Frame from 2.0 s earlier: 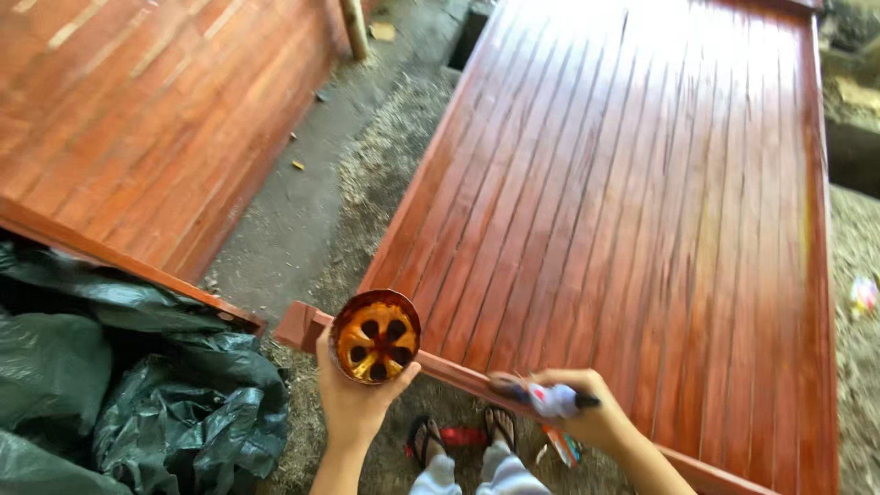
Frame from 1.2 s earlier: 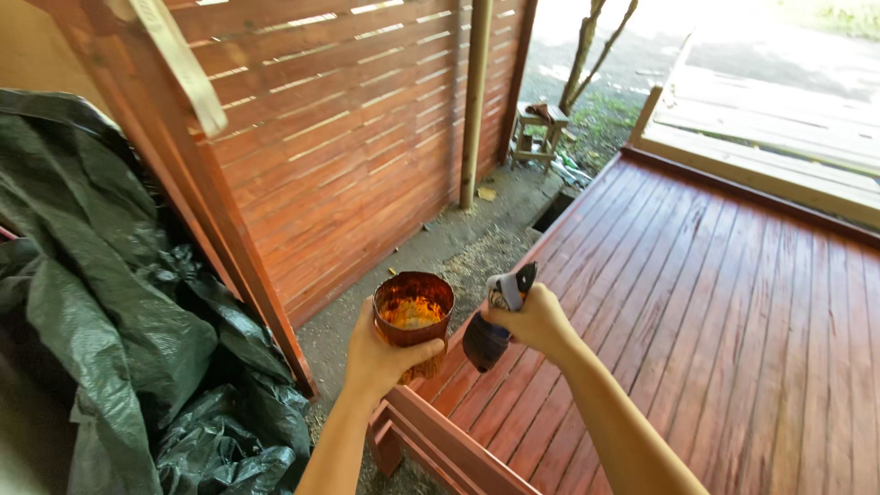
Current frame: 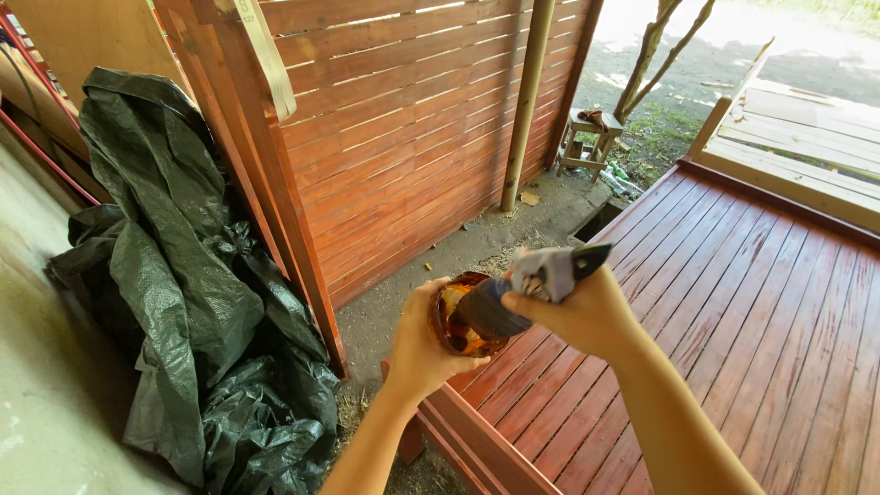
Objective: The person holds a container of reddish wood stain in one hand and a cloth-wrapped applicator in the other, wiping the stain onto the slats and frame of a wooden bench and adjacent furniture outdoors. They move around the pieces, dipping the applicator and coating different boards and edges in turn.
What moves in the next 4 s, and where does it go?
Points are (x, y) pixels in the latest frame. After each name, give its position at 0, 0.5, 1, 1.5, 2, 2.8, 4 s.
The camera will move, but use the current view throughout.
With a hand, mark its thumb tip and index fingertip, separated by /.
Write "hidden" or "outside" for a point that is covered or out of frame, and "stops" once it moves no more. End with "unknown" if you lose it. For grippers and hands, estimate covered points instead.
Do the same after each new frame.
cut plastic bottle cup of stain: (465, 316) (473, 338) (475, 338) (489, 363) (482, 449) (493, 482) (422, 450)
paintbrush with cloth-wrapped handle: (531, 286) (495, 322) (496, 334) (565, 363) outside outside (547, 439)
left hand: (485, 357)/(445, 280) (500, 357)/(462, 293) (497, 353)/(467, 299) (505, 390)/(467, 332) (510, 489)/(463, 420) outside/(471, 453) (453, 479)/(401, 429)
right hand: (508, 299)/(516, 275) (486, 343)/(485, 310) (493, 355)/(486, 320) (547, 380)/(549, 355) outside outside (540, 455)/(533, 437)

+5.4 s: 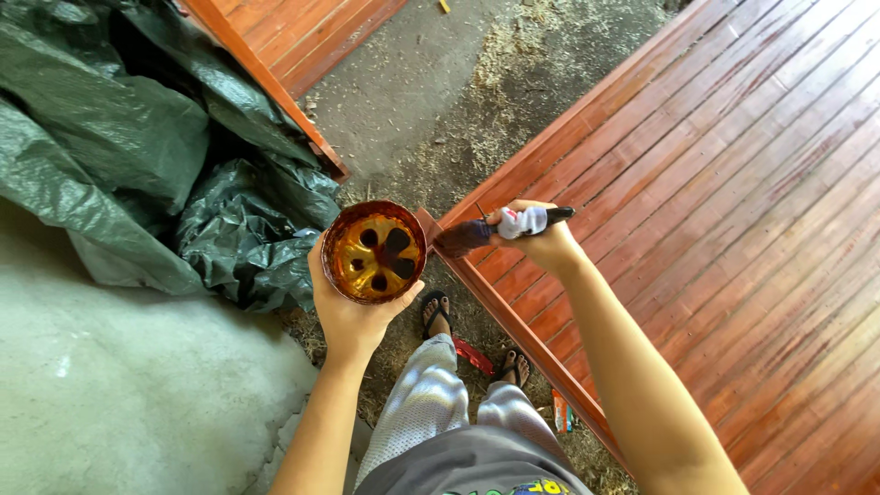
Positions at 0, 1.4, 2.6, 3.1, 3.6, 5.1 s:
cut plastic bottle cup of stain: (374, 252) (365, 241) (592, 364) outside outside outside
paintbrush with cloth-wrapped handle: (506, 227) (517, 232) (670, 493) outside outside outside
left hand: (419, 286)/(341, 231) (407, 277)/(337, 220) (601, 416)/(591, 325) outside/(707, 492) outside outside
right hand: (489, 242)/(490, 224) (498, 243)/(503, 225) (656, 480)/(666, 487) outside outside outside

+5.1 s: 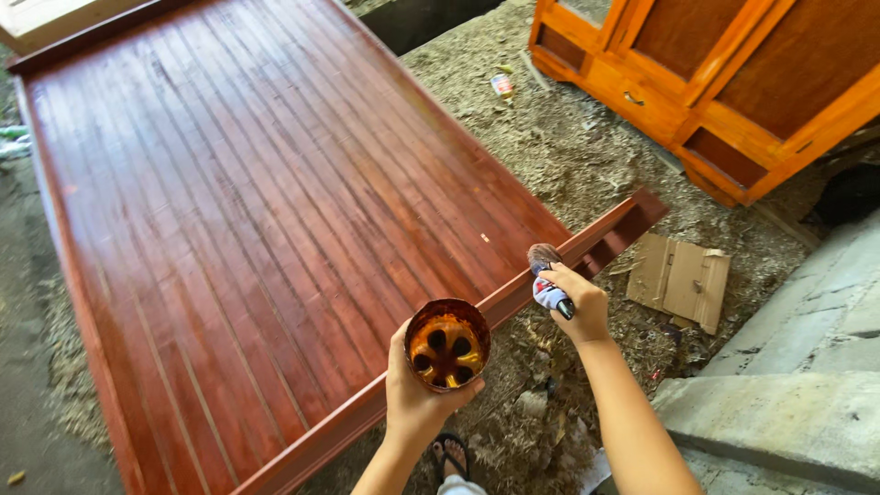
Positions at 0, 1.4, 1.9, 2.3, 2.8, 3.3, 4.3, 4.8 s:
cut plastic bottle cup of stain: (447, 345) (403, 311) (167, 478) outside outside outside outside outside
paintbrush with cloth-wrapped handle: (549, 285) (497, 333) (338, 433) outside outside outside outside outside
left hand: (481, 380)/(424, 318) (438, 342)/(384, 288) outside/(137, 456) outside outside outside outside outside
right hand: (556, 292)/(544, 270) (504, 349)/(495, 322) (331, 445)/(327, 421) outside outside outside outside outside

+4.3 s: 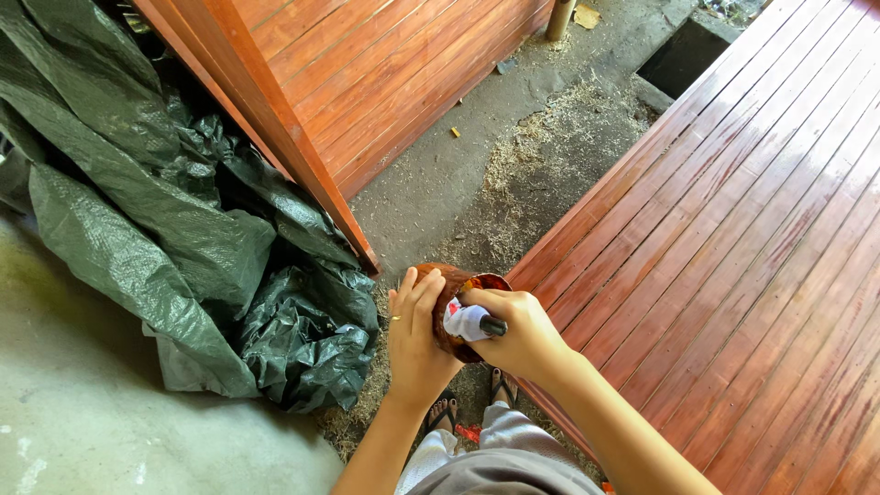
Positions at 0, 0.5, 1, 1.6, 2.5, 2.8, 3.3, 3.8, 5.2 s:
cut plastic bottle cup of stain: (454, 311) (441, 301) (402, 310) (398, 317) (396, 314) (389, 316) (400, 314) (388, 317) (422, 307)
paintbrush with cloth-wrapped handle: (467, 320) (508, 303) (523, 305) (526, 303) (482, 300) (485, 301) (472, 306) (480, 314) (515, 345)
left hand: (473, 329)/(438, 279) (466, 331)/(408, 278) (429, 335)/(366, 299) (428, 341)/(363, 307) (425, 338)/(360, 304) (421, 339)/(352, 306) (429, 337)/(362, 304) (419, 339)/(353, 307) (451, 336)/(390, 291)
right hand: (469, 336)/(462, 301) (489, 320)/(492, 294) (508, 309)/(513, 295) (509, 309)/(512, 294) (473, 311)/(480, 297) (479, 318)/(485, 303) (467, 321)/(472, 303) (472, 326)/(477, 310) (501, 338)/(512, 338)

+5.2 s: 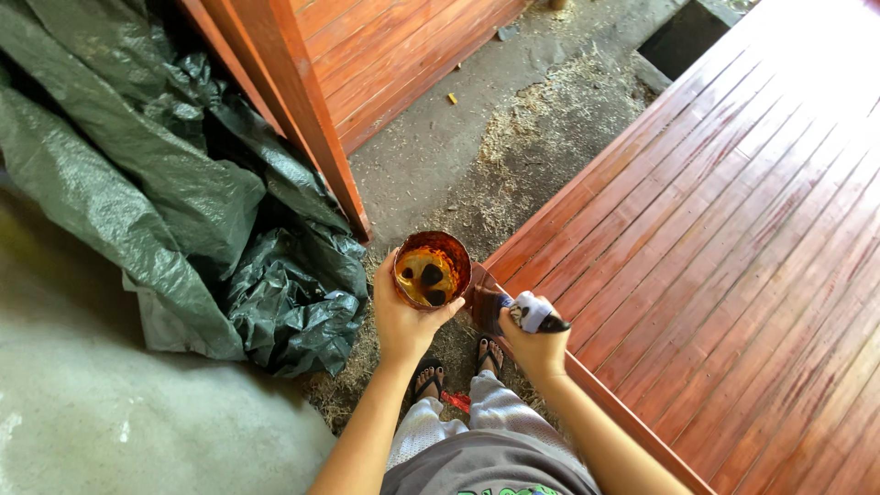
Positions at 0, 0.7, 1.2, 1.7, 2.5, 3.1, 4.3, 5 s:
cut plastic bottle cup of stain: (430, 269) (434, 279) (429, 277) (407, 281) (393, 279) (397, 274) (431, 266) (422, 251)
paintbrush with cloth-wrapped handle: (520, 312) (560, 282) (555, 277) (564, 290) (477, 241) (509, 222) (521, 269) (505, 282)
left hand: (459, 300)/(397, 252) (463, 310)/(404, 259) (457, 307)/(398, 260) (438, 304)/(377, 264) (430, 297)/(364, 265) (431, 295)/(365, 262) (467, 291)/(408, 251) (459, 275)/(405, 238)
right hand: (506, 304)/(517, 305) (536, 276)/(545, 280) (540, 270)/(557, 266) (546, 286)/(563, 281) (460, 242)/(477, 227) (484, 228)/(500, 217) (511, 265)/(528, 265) (489, 296)/(497, 284)

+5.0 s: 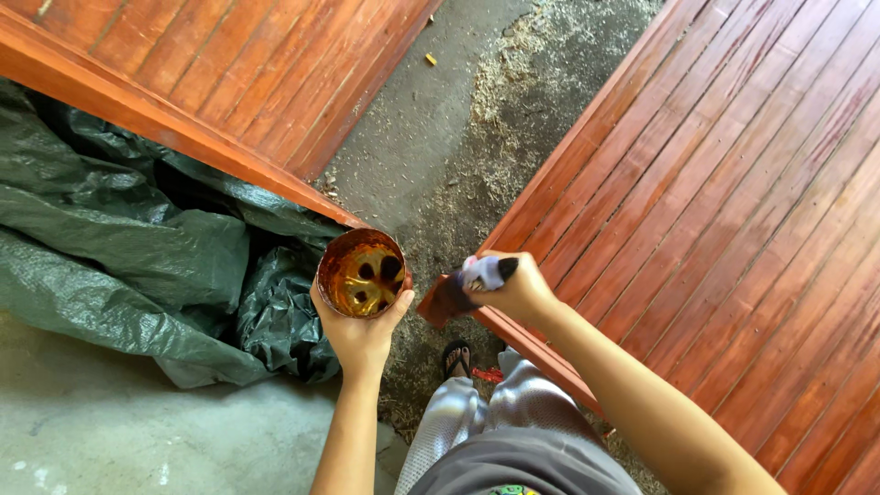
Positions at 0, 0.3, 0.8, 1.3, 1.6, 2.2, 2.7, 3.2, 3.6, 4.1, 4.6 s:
cut plastic bottle cup of stain: (362, 274) (358, 258) (361, 277) (458, 213) (605, 142) (694, 212) (646, 226) (687, 279) (729, 306) (714, 322) (680, 416)
paintbrush with cloth-wrapped handle: (476, 279) (454, 322) (473, 328) (576, 234) (829, 187) outside (856, 279) outside outside outside (673, 449)
left hand: (408, 291)/(343, 262) (403, 280)/(333, 242) (385, 313)/(337, 247) (470, 271)/(444, 171) (608, 239)/(611, 85) (673, 308)/(701, 155) (607, 319)/(668, 170) (639, 351)/(708, 219) (681, 360)/(767, 256) (647, 351)/(806, 296) (630, 431)/(808, 407)
right hand: (459, 298)/(467, 282) (452, 342)/(450, 310) (457, 335)/(473, 318) (559, 243)/(595, 227) (778, 204)/(838, 184) outside (819, 247)/(859, 278) outside outside (718, 446)/(769, 481) (657, 426)/(738, 455)

